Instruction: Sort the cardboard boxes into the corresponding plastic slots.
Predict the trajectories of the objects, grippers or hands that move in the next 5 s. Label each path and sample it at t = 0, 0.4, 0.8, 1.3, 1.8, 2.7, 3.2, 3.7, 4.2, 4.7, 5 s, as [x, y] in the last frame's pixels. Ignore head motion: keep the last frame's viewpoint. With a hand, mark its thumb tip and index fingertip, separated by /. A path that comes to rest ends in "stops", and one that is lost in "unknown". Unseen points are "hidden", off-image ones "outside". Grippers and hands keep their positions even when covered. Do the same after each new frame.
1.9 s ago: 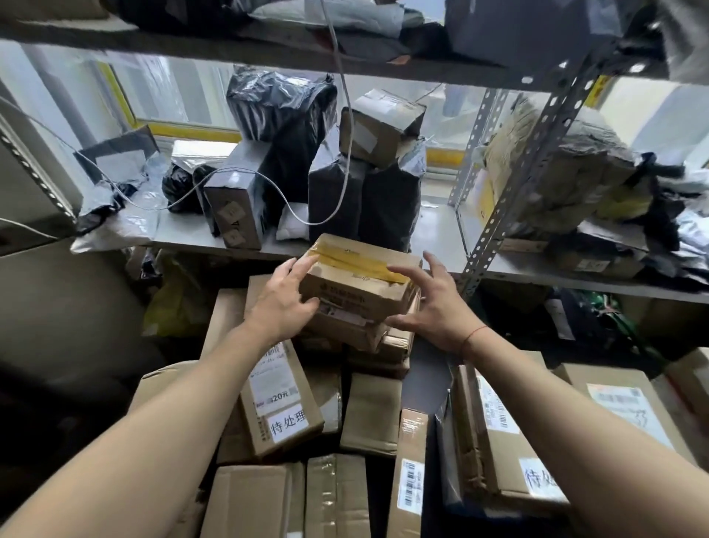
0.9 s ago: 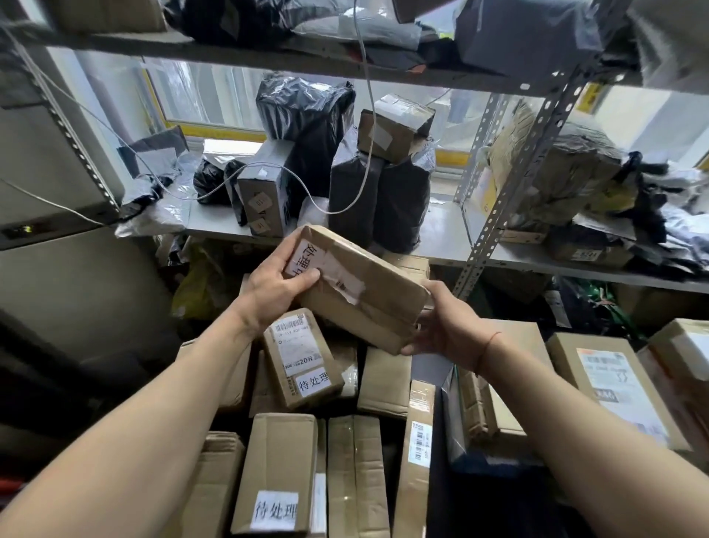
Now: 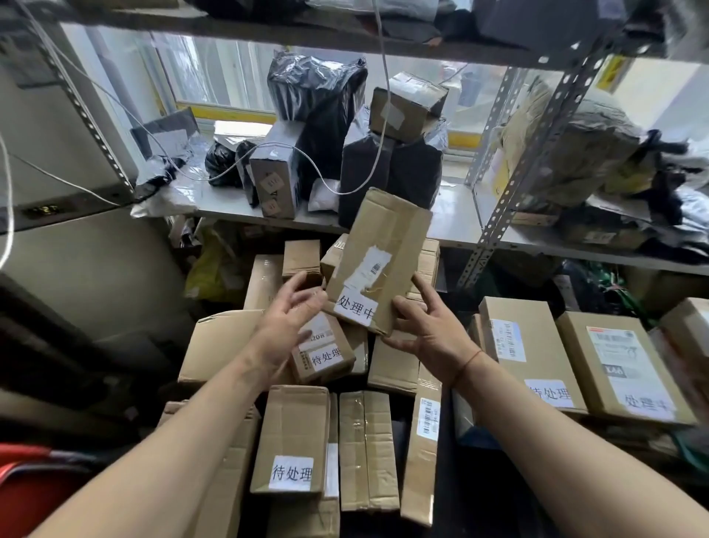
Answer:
taped cardboard box with torn label and 处理中 sticker: [379, 261] [363, 287] [379, 295] [511, 316] [648, 326] [617, 336] [633, 332] stops
left hand: [330, 294]/[311, 272] [323, 317]/[322, 282] [341, 320]/[342, 285] [515, 364]/[516, 314] [708, 367]/[691, 324] [651, 353]/[636, 322] [626, 413]/[598, 382] [425, 466]/[409, 425] [277, 471]/[277, 429] [268, 491]/[289, 418] [278, 480]/[294, 418]
right hand: [393, 302]/[405, 270] [395, 317]/[397, 284] [417, 336]/[420, 299] [609, 379]/[605, 331] outside outside outside/[707, 389] [508, 459]/[496, 424] [345, 453]/[342, 425] [305, 444]/[333, 421] [308, 445]/[323, 423]

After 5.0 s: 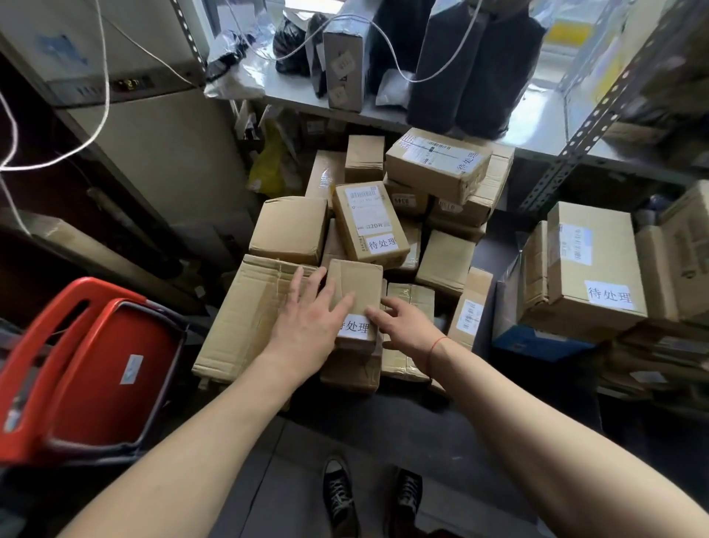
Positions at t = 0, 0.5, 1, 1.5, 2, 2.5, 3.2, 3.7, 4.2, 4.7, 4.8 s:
small plain cardboard box with 待处理 sticker: [354, 302] [371, 301] [402, 263] [438, 291] [568, 255] [631, 232] [631, 238] stops
left hand: [334, 328]/[352, 282] [347, 342]/[376, 305] [373, 263]/[373, 228] [405, 293]/[413, 255] [545, 252]/[547, 213] [615, 224]/[617, 197] [619, 226]/[616, 197] [564, 259]/[554, 239] [420, 308]/[410, 285] [363, 257]/[359, 231] [362, 245]/[356, 219]
right hand: [363, 304]/[374, 297] [393, 312]/[393, 299] [434, 286]/[439, 251] [468, 334]/[469, 280] [633, 296]/[628, 238] [691, 248]/[667, 235] [704, 249]/outside [691, 258]/[688, 224] [493, 310]/[483, 290] [397, 264]/[406, 242] [391, 252]/[407, 227]

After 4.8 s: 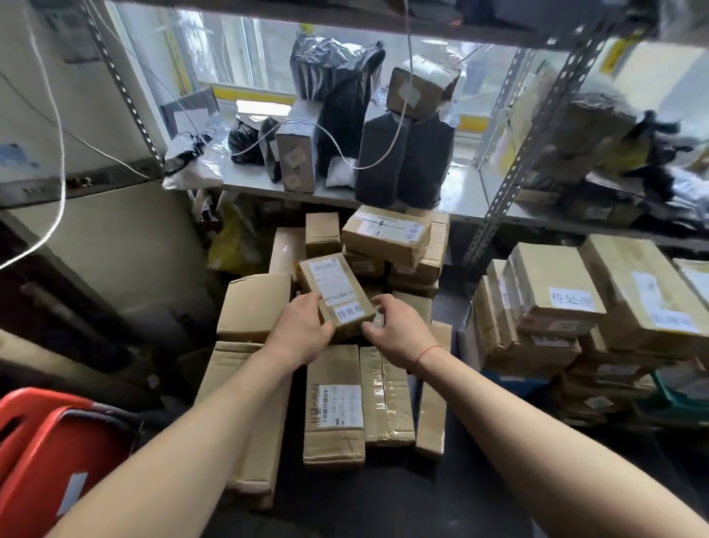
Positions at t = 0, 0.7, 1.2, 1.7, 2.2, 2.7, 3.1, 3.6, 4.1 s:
cardboard box with red-cornered shipping label and 待处理 sticker: [387, 235] [387, 229] [380, 235] [350, 236] [340, 256] [379, 292] [469, 407] [508, 456] [508, 440]
left hand: [334, 317]/[325, 293] [328, 292]/[315, 277] [330, 291]/[314, 277] [348, 237]/[333, 231] [318, 261]/[311, 233] [353, 301]/[349, 267] [451, 424]/[444, 383] [499, 463]/[488, 425] [503, 443]/[487, 412]
right hand: [361, 321]/[372, 295] [373, 257]/[374, 236] [393, 252]/[405, 224] [342, 270]/[384, 228] [365, 277]/[365, 243] [397, 337]/[411, 283] [510, 466]/[504, 401] [534, 488]/[535, 445] [532, 482]/[525, 437]

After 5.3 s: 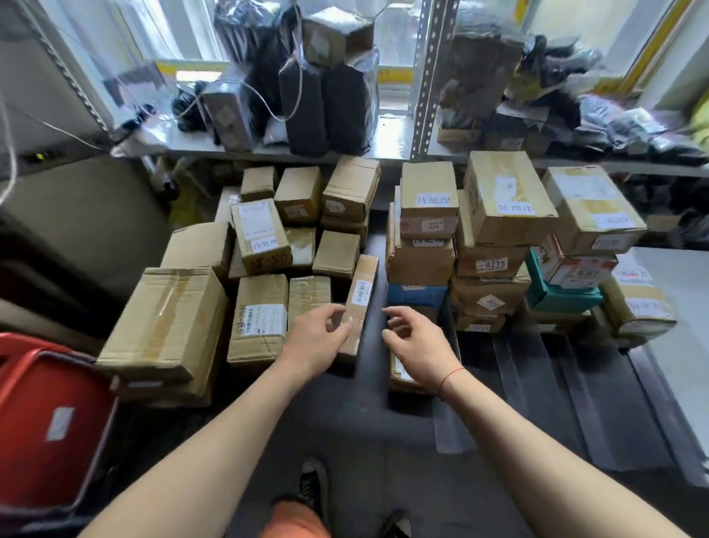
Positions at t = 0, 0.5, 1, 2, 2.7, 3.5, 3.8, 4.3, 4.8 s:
long cardboard box with wraparound label and 异常件 sticker: [259, 319] [259, 319] [261, 314] [274, 301] [277, 272] [280, 274] [289, 278] [312, 302] [399, 341]
left hand: [348, 321]/[346, 306] [242, 306]/[236, 288] [252, 317]/[235, 296] [229, 304]/[248, 282] [237, 273]/[254, 275] [236, 268]/[249, 257] [246, 272]/[254, 256] [277, 301]/[283, 280] [367, 350]/[370, 322]
right hand: [385, 331]/[383, 311] [299, 314]/[305, 296] [268, 317]/[276, 291] [257, 299]/[286, 297] [296, 272]/[286, 270] [294, 274]/[296, 266] [289, 285]/[303, 267] [326, 318]/[330, 290] [426, 378]/[431, 339]

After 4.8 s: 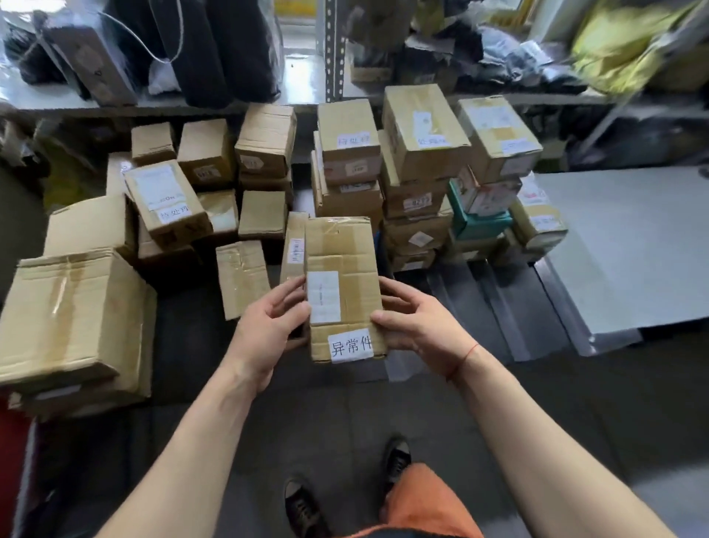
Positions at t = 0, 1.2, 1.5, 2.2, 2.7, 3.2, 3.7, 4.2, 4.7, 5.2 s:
long cardboard box with wraparound label and 异常件 sticker: [342, 288] [597, 284] [574, 292] [561, 297] [565, 298] [578, 297] [572, 299] [561, 293] stops
left hand: [311, 301]/[310, 273] [606, 283]/[574, 259] [585, 299]/[565, 274] [577, 290]/[586, 292] [579, 285]/[568, 278] [581, 281]/[574, 281] [587, 282]/[590, 286] [587, 284]/[597, 279] [591, 271]/[565, 258] [569, 270]/[556, 254]
right hand: [373, 316]/[372, 280] [660, 294]/[644, 271] [637, 297]/[608, 278] [596, 299]/[581, 288] [595, 302]/[587, 286] [620, 299]/[600, 293] [611, 304]/[593, 292] [601, 294]/[581, 291] [601, 279]/[592, 263] [605, 267]/[591, 251]

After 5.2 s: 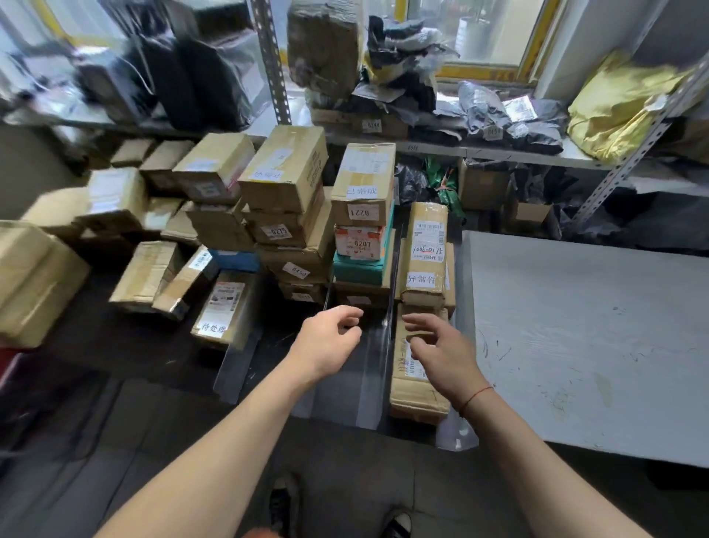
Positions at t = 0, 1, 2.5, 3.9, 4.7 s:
glossy taped cardboard box with 异常件 sticker: [145, 275] [145, 275] [120, 250] [133, 270] [299, 324]
left hand: [358, 328]/[362, 309] [93, 300]/[105, 286] [69, 236]/[95, 244] [79, 262]/[96, 244] [248, 319]/[270, 280]
right hand: [414, 337]/[404, 315] [154, 298]/[155, 283] [106, 241]/[112, 241] [117, 277]/[131, 253] [302, 346]/[305, 310]

